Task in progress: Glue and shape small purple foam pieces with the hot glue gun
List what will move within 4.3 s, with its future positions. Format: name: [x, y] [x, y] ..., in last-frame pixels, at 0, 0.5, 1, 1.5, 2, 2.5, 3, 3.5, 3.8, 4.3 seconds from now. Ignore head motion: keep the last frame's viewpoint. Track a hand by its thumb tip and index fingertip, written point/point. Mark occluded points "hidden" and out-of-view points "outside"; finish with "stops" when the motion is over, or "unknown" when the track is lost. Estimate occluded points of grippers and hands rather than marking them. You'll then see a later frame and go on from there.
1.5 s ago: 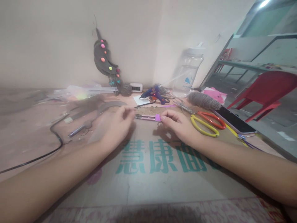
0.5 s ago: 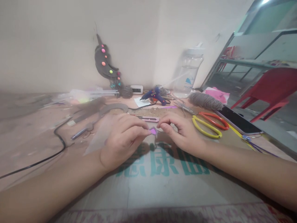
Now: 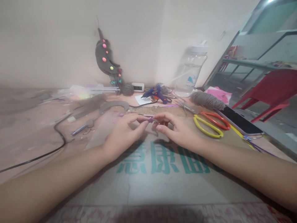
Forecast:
purple foam piece with grey yarn: [151, 120] [151, 126] [153, 130] [155, 122] [160, 114] [160, 113] [162, 111] [159, 114] [155, 117] [151, 122]
left hand: [147, 121]/[150, 123] [150, 124]/[148, 132] [151, 126]/[152, 129] [143, 126]/[146, 128] [152, 129]/[146, 131] [155, 134]/[150, 142] [154, 138]/[153, 137] [156, 137]/[156, 127] [159, 138]/[159, 129] [157, 134]/[157, 138]
right hand: [155, 126]/[153, 120] [156, 125]/[154, 130] [154, 126]/[156, 131] [156, 119]/[159, 125] [162, 112]/[165, 119] [162, 112]/[165, 120] [164, 110]/[167, 118] [163, 112]/[163, 119] [157, 115]/[158, 122] [153, 119]/[155, 127]

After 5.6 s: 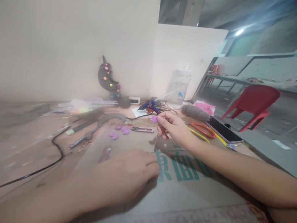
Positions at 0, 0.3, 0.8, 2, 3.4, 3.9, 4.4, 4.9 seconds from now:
purple foam piece with grey yarn: [155, 119] [154, 120] [150, 130] [149, 132] [147, 140] [147, 136] stops
left hand: [151, 179]/[150, 185] [144, 183]/[155, 193] [150, 153]/[152, 157] [147, 134]/[147, 135] [146, 138]/[143, 146] [145, 136]/[145, 143] [145, 135]/[143, 142] [145, 133]/[142, 141]
right hand: [157, 117]/[158, 123] [157, 117]/[158, 123] [151, 127]/[154, 132] [151, 130]/[154, 135] [148, 137]/[149, 140] [151, 129]/[152, 135] [160, 110]/[161, 102] [152, 109]/[154, 109]

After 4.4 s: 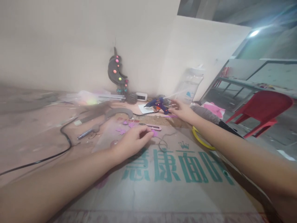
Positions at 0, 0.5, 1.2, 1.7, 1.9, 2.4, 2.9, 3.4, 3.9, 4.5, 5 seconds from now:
purple foam piece with grey yarn: [155, 133] [154, 132] [150, 128] stops
blue hot glue gun: [158, 103] [160, 101] [181, 125] [178, 133] stops
left hand: [154, 133]/[151, 140] [153, 131]/[150, 138] [149, 127]/[146, 135] stops
right hand: [168, 109]/[169, 101] [159, 108]/[161, 107] [176, 130]/[175, 133] [173, 137]/[176, 139] [171, 139]/[176, 140] [170, 140]/[178, 142] [170, 140]/[178, 141] [171, 139]/[178, 141] [172, 138]/[179, 140] [173, 137]/[178, 140] [173, 137]/[177, 139]

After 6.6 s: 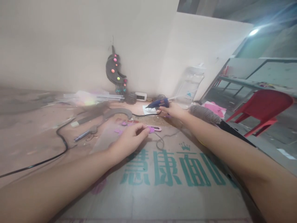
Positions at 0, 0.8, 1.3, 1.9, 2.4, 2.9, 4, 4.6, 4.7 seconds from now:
blue hot glue gun: [159, 103] [158, 104] [156, 103] [155, 103] [148, 100] [152, 103] stops
small white paper sheet: [149, 110] [149, 110] [149, 110] [149, 110] [141, 107] [141, 110] stops
right hand: [159, 108]/[160, 107] [164, 111]/[165, 112] [162, 110]/[163, 110] [158, 112]/[161, 108] [152, 107]/[153, 105] [159, 109]/[161, 107] [162, 133]/[160, 134] [162, 133]/[161, 136] [162, 133]/[161, 137]

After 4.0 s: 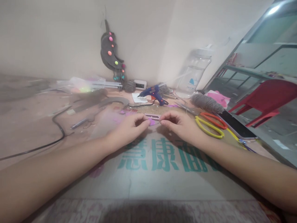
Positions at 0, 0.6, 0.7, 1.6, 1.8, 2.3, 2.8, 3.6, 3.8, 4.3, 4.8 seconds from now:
purple foam piece with grey yarn: [152, 122] [152, 122] [153, 123] [154, 124] [154, 125] [154, 125] [154, 123] [154, 124] [154, 125] [154, 126] [156, 128]
left hand: [151, 121]/[146, 129] [152, 121]/[147, 130] [151, 122]/[147, 130] [153, 123]/[150, 131] [153, 123]/[151, 131] [153, 124]/[151, 131] [152, 123]/[148, 131] [152, 123]/[150, 131] [152, 124]/[149, 132] [153, 125]/[148, 133] [154, 127]/[152, 134]
right hand: [161, 122]/[159, 122] [161, 121]/[160, 125] [161, 121]/[160, 125] [158, 126]/[155, 121] [156, 127]/[154, 124] [156, 129]/[156, 127] [158, 126]/[159, 125] stops

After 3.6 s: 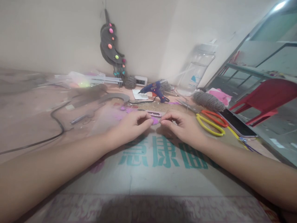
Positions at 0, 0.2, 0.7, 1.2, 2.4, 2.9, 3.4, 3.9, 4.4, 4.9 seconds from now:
pink thread snips: [150, 113] [150, 113] [150, 113] [150, 113] [150, 113] [150, 113] [150, 113] [150, 113] [150, 113] [153, 107]
left hand: [153, 120]/[151, 127] [154, 121]/[150, 129] [154, 122]/[149, 129] [156, 124]/[153, 131] [155, 121]/[152, 128] [156, 118]/[154, 122] [156, 119]/[150, 125] [156, 118]/[149, 122] [153, 116]/[148, 123] [155, 118]/[151, 125]
right hand: [161, 121]/[161, 124] [161, 121]/[161, 123] [161, 120]/[160, 123] [161, 121]/[161, 122] [158, 119]/[157, 120] [159, 118]/[162, 126] [161, 117]/[158, 123] [165, 113]/[164, 116] [180, 106]/[177, 106] [156, 112]/[151, 110]

